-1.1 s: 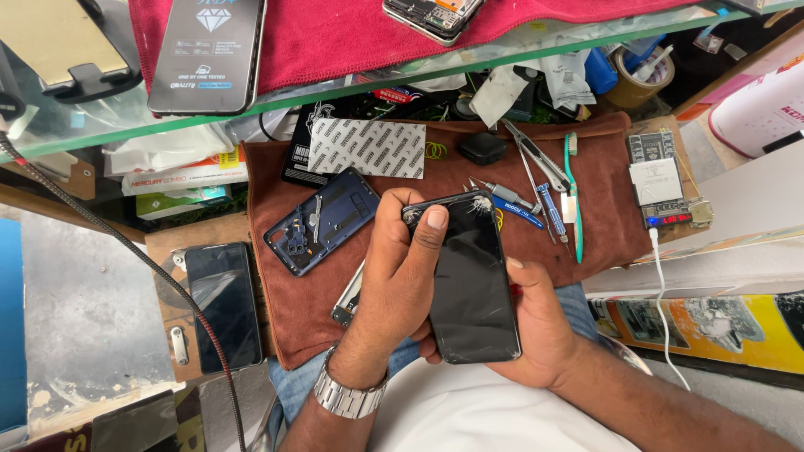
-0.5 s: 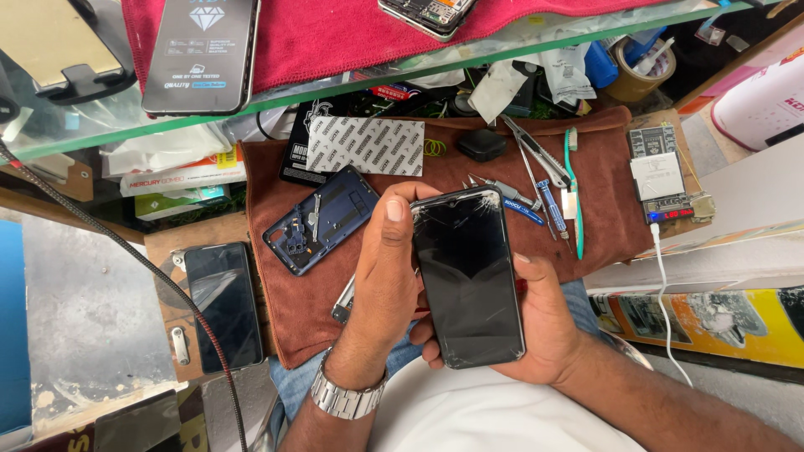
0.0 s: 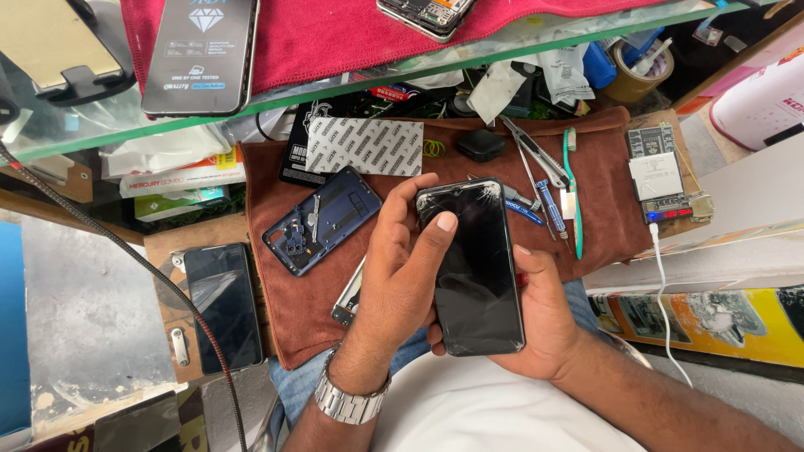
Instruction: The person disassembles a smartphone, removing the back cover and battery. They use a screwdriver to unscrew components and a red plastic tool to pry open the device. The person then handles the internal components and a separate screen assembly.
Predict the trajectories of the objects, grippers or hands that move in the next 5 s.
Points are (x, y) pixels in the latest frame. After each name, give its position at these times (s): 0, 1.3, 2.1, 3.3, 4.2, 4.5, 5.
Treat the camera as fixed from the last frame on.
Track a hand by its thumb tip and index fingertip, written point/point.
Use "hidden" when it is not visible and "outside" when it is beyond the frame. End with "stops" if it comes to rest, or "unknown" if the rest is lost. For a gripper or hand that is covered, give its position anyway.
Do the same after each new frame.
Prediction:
cracked black smartphone screen assembly: (471, 267) (417, 229) (427, 230) (436, 233) (434, 243) stops
red tweezers: hidden (533, 297) (542, 299) (550, 299) (552, 303) (548, 308) (557, 295)
left hand: (447, 220)/(437, 178) (369, 187)/(365, 183) (378, 195)/(373, 194) (409, 200)/(387, 171) (413, 215)/(385, 176) (418, 218)/(382, 179) (424, 216)/(369, 192)
right hand: (517, 240)/(438, 264) (482, 302)/(478, 250) (499, 286)/(501, 250) (508, 294)/(504, 264) (508, 296)/(506, 264) (501, 302)/(502, 271) (501, 286)/(510, 250)

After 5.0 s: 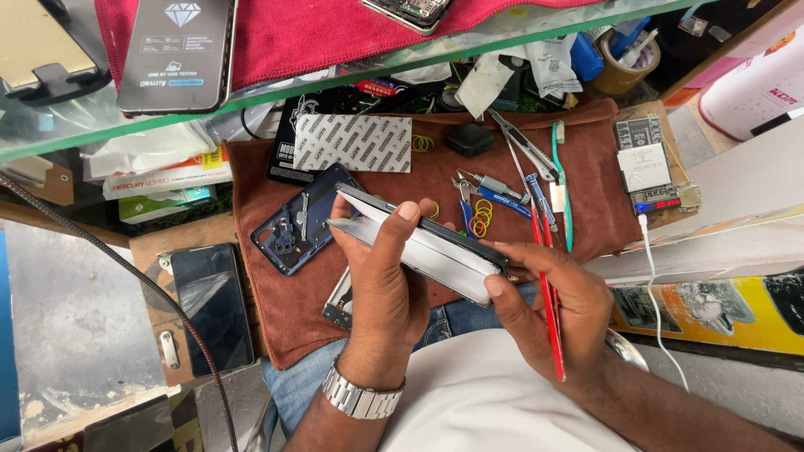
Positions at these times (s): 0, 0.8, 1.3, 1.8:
left hand: (410, 212)/(356, 188) (418, 216)/(354, 193) (427, 217)/(358, 193) (414, 216)/(354, 196)

